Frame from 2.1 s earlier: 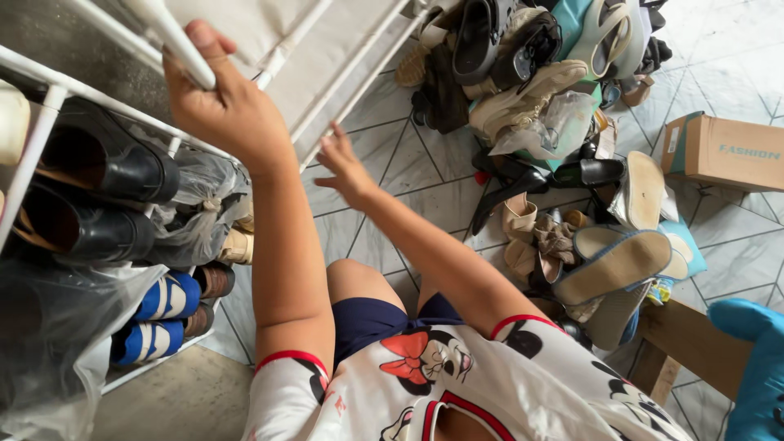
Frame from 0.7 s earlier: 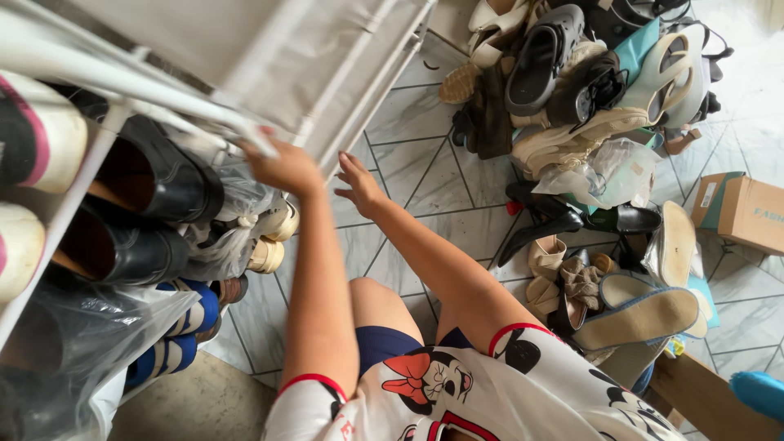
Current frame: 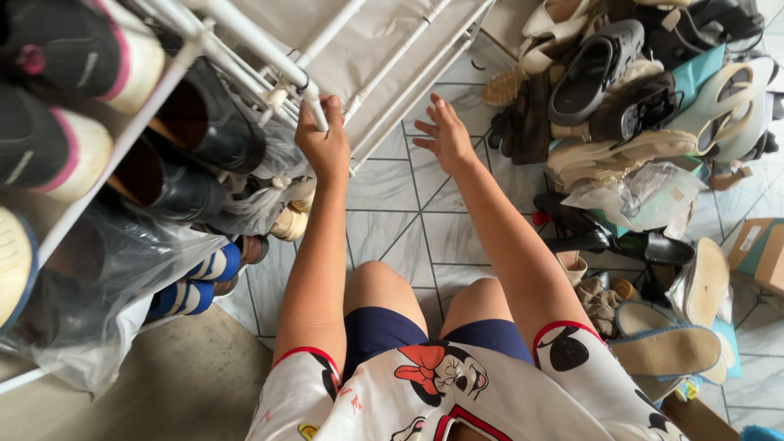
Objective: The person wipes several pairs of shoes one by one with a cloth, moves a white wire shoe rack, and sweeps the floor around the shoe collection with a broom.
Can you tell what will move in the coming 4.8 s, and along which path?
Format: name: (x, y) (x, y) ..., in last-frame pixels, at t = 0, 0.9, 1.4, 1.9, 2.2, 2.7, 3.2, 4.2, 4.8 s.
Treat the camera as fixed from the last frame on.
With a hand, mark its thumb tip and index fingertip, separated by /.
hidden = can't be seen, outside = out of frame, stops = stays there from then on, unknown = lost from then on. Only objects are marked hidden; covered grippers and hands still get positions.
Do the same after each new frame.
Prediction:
white wire shoe rack with fabric shelves: (337, 61) (310, 48) (310, 48) (310, 48) (316, 34) (345, 33) (361, 17) outside (328, 17)
left hand: (334, 98)/(329, 102) (367, 145)/(332, 152) (505, 54)/(467, 37) outside outside outside outside outside (431, 22)/(423, 21)
right hand: (441, 104)/(434, 97) (612, 176)/(602, 170) (644, 126)/(628, 124) (509, 88)/(503, 95) (493, 31)/(486, 32) (450, 50)/(449, 30) (456, 9)/outside outside outside

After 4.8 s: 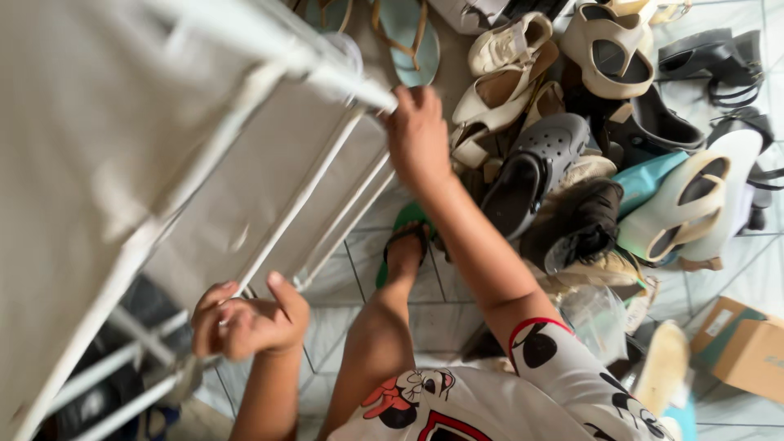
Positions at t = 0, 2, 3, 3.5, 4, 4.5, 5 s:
white wire shoe rack with fabric shelves: (196, 172) (165, 183) outside stops
straw broom with blue handle: hidden hidden outside outside outside outside (407, 355)
left hand: (272, 275)/(241, 312) (172, 256)/(147, 245) (510, 387)/(522, 358) outside outside/(544, 423) (404, 414)/(359, 417) (383, 431)/(341, 421)
right hand: (383, 120)/(395, 93) (375, 81)/(389, 40) outside outside outside outside (491, 328)/(482, 310)

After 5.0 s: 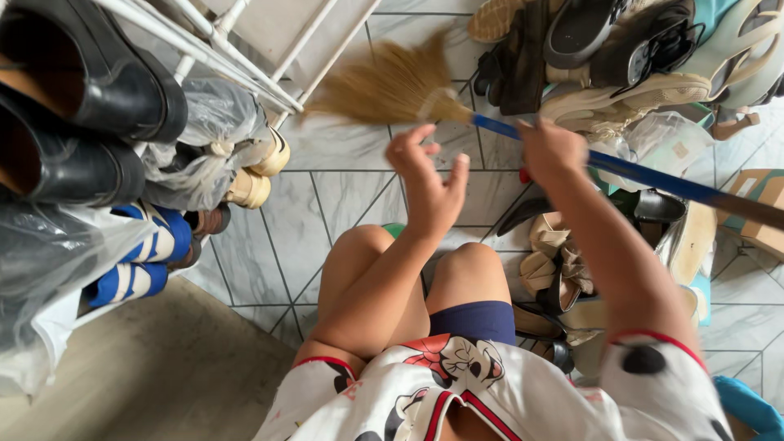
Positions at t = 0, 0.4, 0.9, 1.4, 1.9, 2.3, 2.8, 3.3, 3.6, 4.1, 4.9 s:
straw broom with blue handle: (472, 118) (422, 171) (363, 234) (417, 152) (412, 203) (426, 85) (395, 32) (410, 86) (445, 83) (451, 79) (473, 211)
left hand: (459, 157)/(425, 127) (495, 162)/(461, 124) (512, 200)/(487, 159) (513, 206)/(486, 161) (528, 192)/(499, 145) (486, 165)/(457, 125) (475, 149)/(447, 114) (494, 162)/(470, 128) (504, 170)/(484, 133) (512, 176)/(490, 140) (507, 188)/(481, 157)

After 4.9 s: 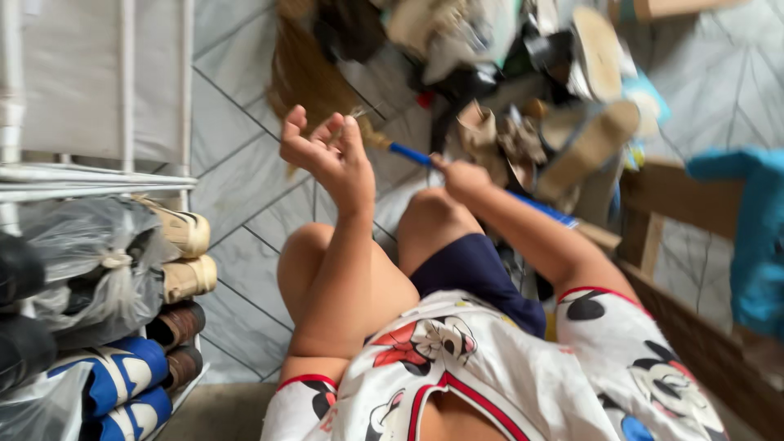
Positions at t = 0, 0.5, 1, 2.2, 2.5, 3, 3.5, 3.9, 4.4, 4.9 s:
straw broom with blue handle: (386, 145) (546, 164) (590, 135) (552, 110) stops
gray-brown wiping cloth: (521, 137) (521, 137) (521, 137) (521, 137) (521, 137) (483, 82) (393, 84) (377, 36) outside outside
black pointed high-heeled shoe: (456, 98) (456, 98) (456, 98) (456, 98) (456, 98) (391, 53) (399, 61) (366, 23) outside outside
left hand: (348, 116)/(302, 107) (358, 120)/(323, 102) (359, 126)/(323, 103) (410, 70)/(391, 63) (351, 59)/(348, 41) (380, 51)/(398, 13) (383, 65)/(396, 27) (354, 41)/outside outside outside
right hand: (450, 173)/(432, 152) (648, 240)/(628, 208) (595, 175)/(604, 154) (508, 203)/(508, 191) (471, 117)/(478, 88) (491, 96)/(494, 98) (429, 57)/(421, 61) outside/(380, 6) outside outside

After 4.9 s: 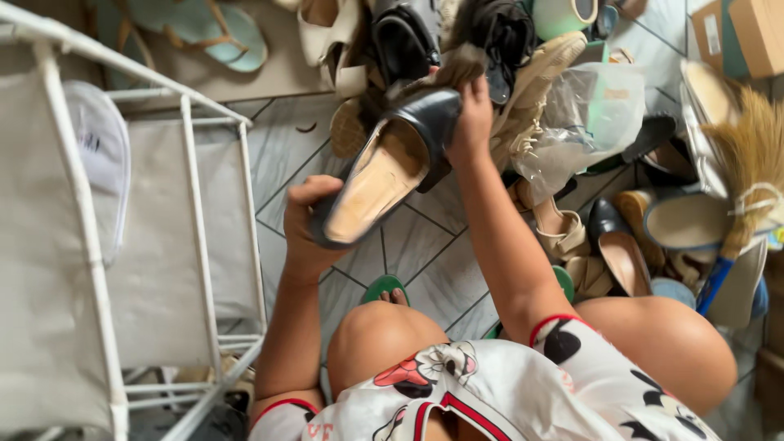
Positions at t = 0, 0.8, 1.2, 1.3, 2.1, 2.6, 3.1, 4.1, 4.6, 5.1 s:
gray-brown wiping cloth: (456, 67) (365, 93) (401, 36) (397, 41) (410, 63) (390, 84) (395, 90) (441, 99) (410, 180) (389, 166)
black pointed high-heeled shoe: (390, 162) (376, 163) (406, 101) (405, 101) (404, 131) (394, 154) (396, 163) (367, 132) (321, 96) (404, 101)
white hotel slipper with logo: (96, 165) (96, 165) (96, 165) (96, 165) hidden hidden (127, 86) (338, 112) stops
left hand: (366, 218)/(324, 178) (370, 198)/(379, 197) (388, 188)/(403, 184) (383, 181)/(402, 177) (217, 130)/(186, 126) (154, 118)/(134, 124) (164, 126)/(152, 131) (355, 153)/(359, 137) (315, 117)/(303, 105) (346, 132)/(329, 113)
right hand: (469, 80)/(466, 62) (360, 146)/(354, 138) (431, 41)/(400, 47) (425, 47)/(399, 53) (382, 113)/(390, 89) (377, 131)/(372, 98) (383, 133)/(382, 104) (425, 131)/(429, 134) (423, 155)/(409, 153) (379, 143)/(374, 134)

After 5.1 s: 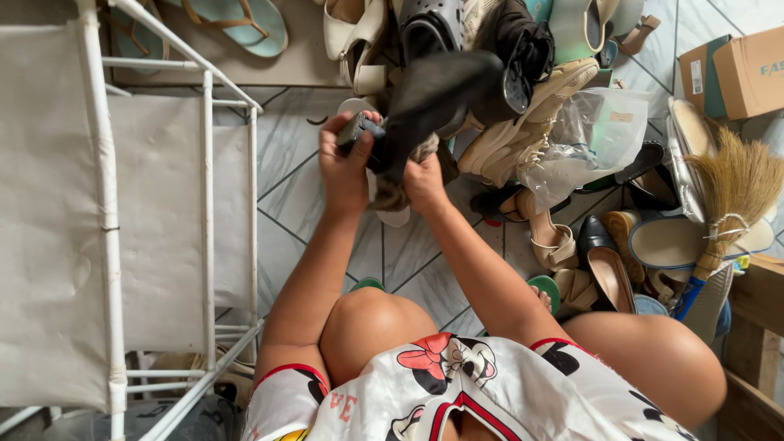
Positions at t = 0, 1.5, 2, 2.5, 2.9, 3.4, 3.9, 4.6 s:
gray-brown wiping cloth: (398, 172) (407, 154) (386, 107) (368, 156) (416, 96) (367, 188) (405, 172) (409, 130)
black pointed high-heeled shoe: (423, 108) (368, 87) (369, 94) (327, 82) (405, 124) (370, 99) (354, 97) (389, 124)
left hand: (366, 137)/(348, 114) (341, 129)/(322, 126) (353, 143)/(321, 146) (305, 129)/(293, 130) (362, 144)/(318, 127) (344, 135)/(315, 135) (334, 138)/(352, 133) (359, 156)/(367, 155)
right hand: (394, 149)/(390, 139) (432, 145)/(407, 132) (370, 133)/(376, 111) (374, 169)/(372, 157) (457, 107)/(419, 91) (366, 159)/(355, 153) (408, 160)/(398, 151) (395, 137)/(396, 122)

